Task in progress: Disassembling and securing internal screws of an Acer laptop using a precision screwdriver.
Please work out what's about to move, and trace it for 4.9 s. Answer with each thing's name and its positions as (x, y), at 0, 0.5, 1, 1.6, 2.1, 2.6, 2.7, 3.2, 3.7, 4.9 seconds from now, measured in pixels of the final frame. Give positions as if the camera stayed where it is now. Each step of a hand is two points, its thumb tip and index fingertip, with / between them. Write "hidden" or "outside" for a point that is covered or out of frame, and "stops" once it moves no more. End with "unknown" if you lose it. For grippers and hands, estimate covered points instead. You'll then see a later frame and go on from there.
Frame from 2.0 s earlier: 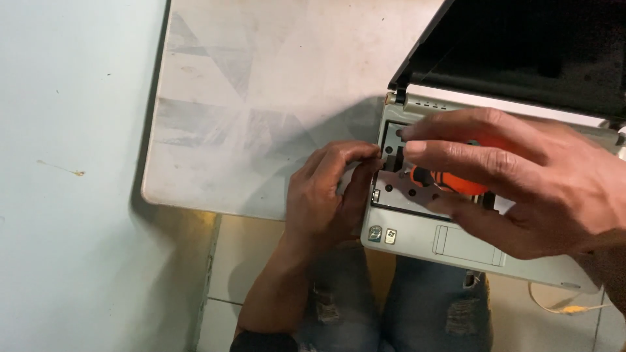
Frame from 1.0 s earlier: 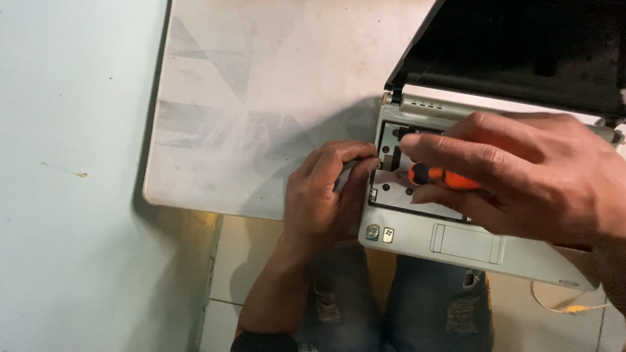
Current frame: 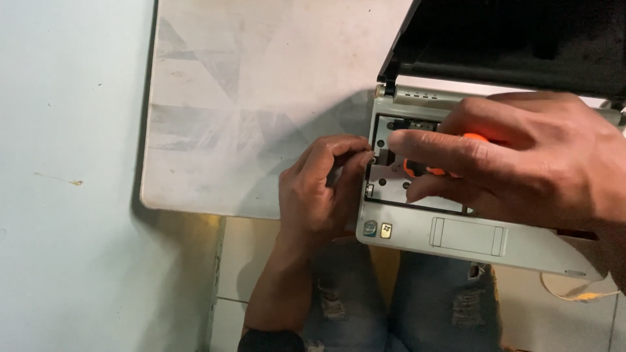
orange and black precision screwdriver: (440, 168) (442, 170) (437, 166) (427, 170) (622, 258) outside outside (600, 340) (584, 341) (572, 351)
tiny metal screw: hidden hidden hidden hidden hidden hidden hidden (498, 314) (488, 315) (484, 320)
left hand: (370, 159)/(364, 148) (367, 158)/(366, 147) (368, 158)/(364, 144) (372, 157)/(367, 145) (364, 163)/(359, 152) (469, 330)/(476, 328) (481, 332)/(488, 332) (475, 319)/(478, 314) (472, 318)/(472, 317) (485, 327)/(485, 323)
right hand: (419, 193)/(401, 149) (419, 191)/(406, 140) (417, 187)/(398, 122) (435, 182)/(399, 140) (609, 276)/(602, 218) outside outside outside outside outside/(555, 341)

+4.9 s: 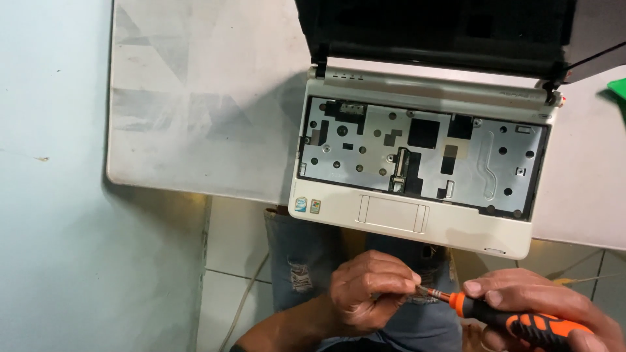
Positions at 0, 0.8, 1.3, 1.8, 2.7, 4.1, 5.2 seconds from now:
orange and black precision screwdriver: (504, 317) (603, 74) (581, 71) (586, 74) (585, 71) (609, 161) (572, 173)
tiny metal screw: (418, 286) (497, 86) (491, 86) (494, 87) (493, 83) (468, 136) (459, 129)
left hand: (416, 292)/(407, 287) (335, 150)/(319, 108) (333, 144)/(320, 109) (334, 143)/(321, 108) (336, 143)/(322, 106) (456, 141)/(466, 113) (446, 125)/(444, 119)
right hand: (566, 317)/(493, 307) (573, 89)/outside (560, 79)/outside (560, 87)/outside (568, 82)/outside (591, 158)/outside (540, 179)/(570, 155)

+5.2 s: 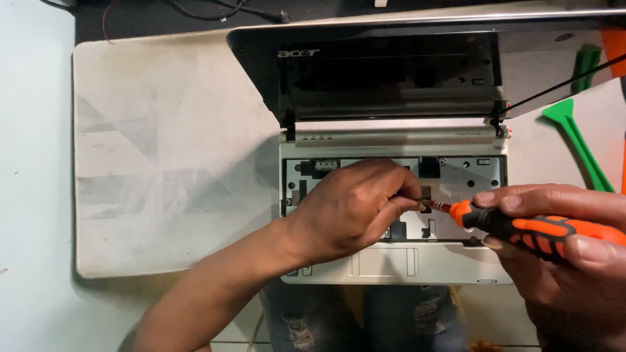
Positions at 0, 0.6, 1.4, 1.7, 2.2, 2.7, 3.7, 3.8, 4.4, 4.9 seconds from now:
orange and black precision screwdriver: (518, 228) (510, 208) (420, 207) (411, 206) (404, 205) (412, 205) stops
tiny metal screw: (421, 201) (412, 195) (364, 212) (364, 211) (362, 208) (366, 212) (370, 211) stops
left hand: (411, 204)/(408, 200) (406, 199)/(404, 193) (354, 235)/(353, 210) (356, 237)/(353, 210) (358, 237)/(361, 211) (358, 237)/(364, 214) (360, 234)/(356, 211) stops
right hand: (495, 234)/(512, 214) (477, 213)/(500, 178) (415, 230)/(421, 169) (413, 228)/(405, 173) (413, 222)/(403, 171) (420, 219)/(404, 165) (422, 226)/(392, 188) (417, 231)/(393, 182) (429, 228)/(398, 184) (408, 226)/(390, 177)

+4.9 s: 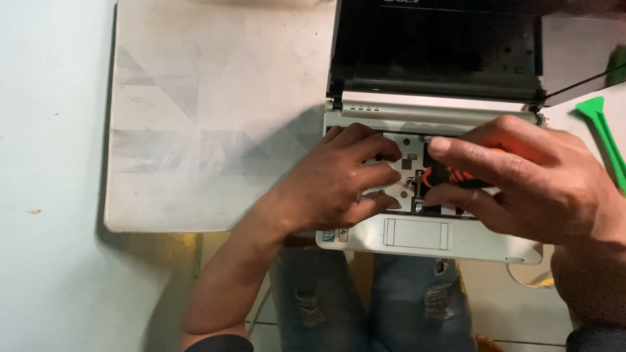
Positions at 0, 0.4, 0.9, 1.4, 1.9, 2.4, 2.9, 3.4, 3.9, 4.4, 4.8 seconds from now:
tiny metal screw: (408, 181) (405, 181) (404, 179) (405, 181) (406, 178) (406, 179) (407, 180) (407, 180) (407, 180) (408, 178) (421, 189)
right hand: (441, 199)/(435, 145) (456, 201)/(437, 148) (460, 191)/(445, 144) (452, 200)/(433, 155) (438, 189)/(433, 137) (437, 197)/(432, 144) (435, 201)/(431, 143) (440, 204)/(436, 139) (447, 204)/(439, 133) (456, 193)/(441, 166) (449, 198)/(439, 179)

